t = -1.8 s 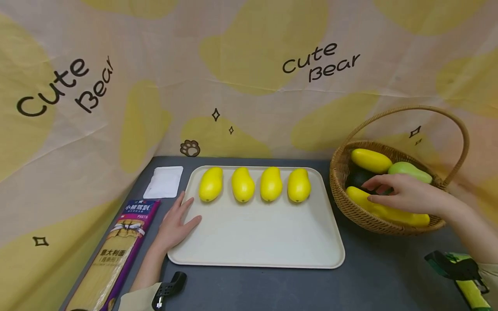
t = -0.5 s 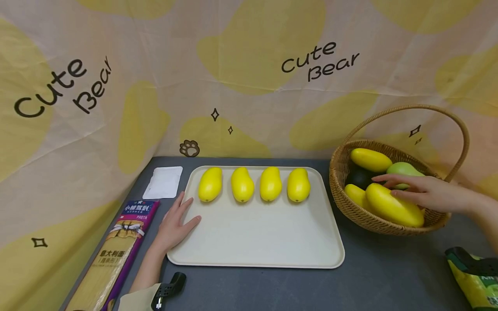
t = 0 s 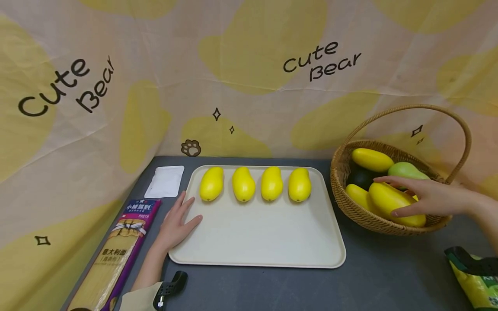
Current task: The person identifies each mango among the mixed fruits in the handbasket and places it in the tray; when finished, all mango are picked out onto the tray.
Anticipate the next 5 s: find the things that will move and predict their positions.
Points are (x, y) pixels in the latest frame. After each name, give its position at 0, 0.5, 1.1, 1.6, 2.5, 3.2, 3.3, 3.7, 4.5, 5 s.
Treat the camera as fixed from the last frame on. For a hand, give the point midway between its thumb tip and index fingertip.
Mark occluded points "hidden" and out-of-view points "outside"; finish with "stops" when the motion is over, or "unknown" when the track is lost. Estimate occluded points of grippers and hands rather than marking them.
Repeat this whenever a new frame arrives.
yellow mango: (396, 205) (380, 187) (311, 196) (258, 212) (207, 227) (201, 234) stops
right hand: (380, 196) (378, 171) (312, 181) (257, 198) (205, 213) (199, 220) stops

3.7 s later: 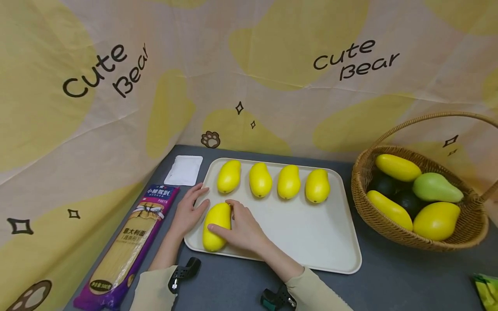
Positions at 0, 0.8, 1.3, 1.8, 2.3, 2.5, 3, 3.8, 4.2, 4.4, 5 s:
right hand: (215, 213) (215, 214) (217, 212) (252, 195) (325, 190) (362, 178) (388, 158) (386, 162) (388, 156) (393, 153) (397, 162)

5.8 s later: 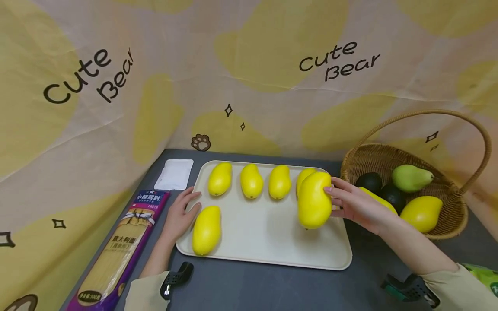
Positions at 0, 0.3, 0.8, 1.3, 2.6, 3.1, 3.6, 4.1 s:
yellow mango: (314, 200) (294, 211) (266, 221) (249, 228) (246, 234) stops
right hand: (322, 183) (300, 192) (270, 204) (251, 210) (250, 216) (269, 213) (314, 202) (357, 183)

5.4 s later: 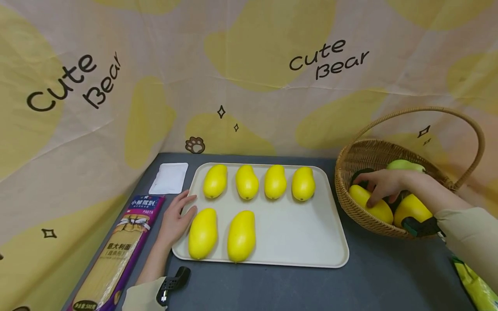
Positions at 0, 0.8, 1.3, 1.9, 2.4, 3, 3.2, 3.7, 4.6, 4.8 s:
yellow mango: (370, 204) (365, 189) (365, 173) (348, 177) (312, 198) (285, 222) (281, 228) (278, 233) (275, 237) (275, 237)
right hand: (359, 196) (358, 180) (370, 161) (357, 167) (318, 184) (289, 207) (284, 213) (281, 219) (282, 225) (282, 225)

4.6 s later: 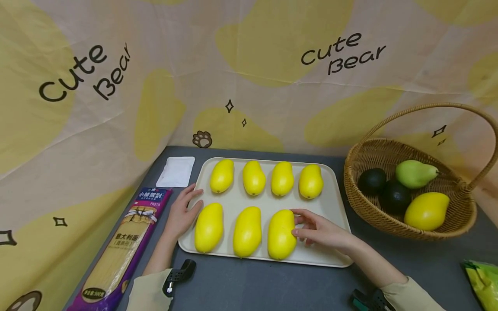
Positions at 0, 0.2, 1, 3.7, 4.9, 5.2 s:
yellow mango: (426, 211) (426, 211) (426, 211) hidden (332, 218) (324, 231)
right hand: (289, 222) (289, 222) (299, 218) unknown

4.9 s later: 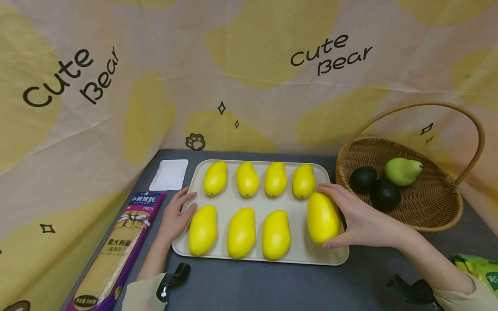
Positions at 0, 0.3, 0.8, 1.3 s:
yellow mango: (324, 218) (317, 231) (313, 237) (313, 237)
right hand: (316, 215) (308, 228) (305, 235) (304, 236)

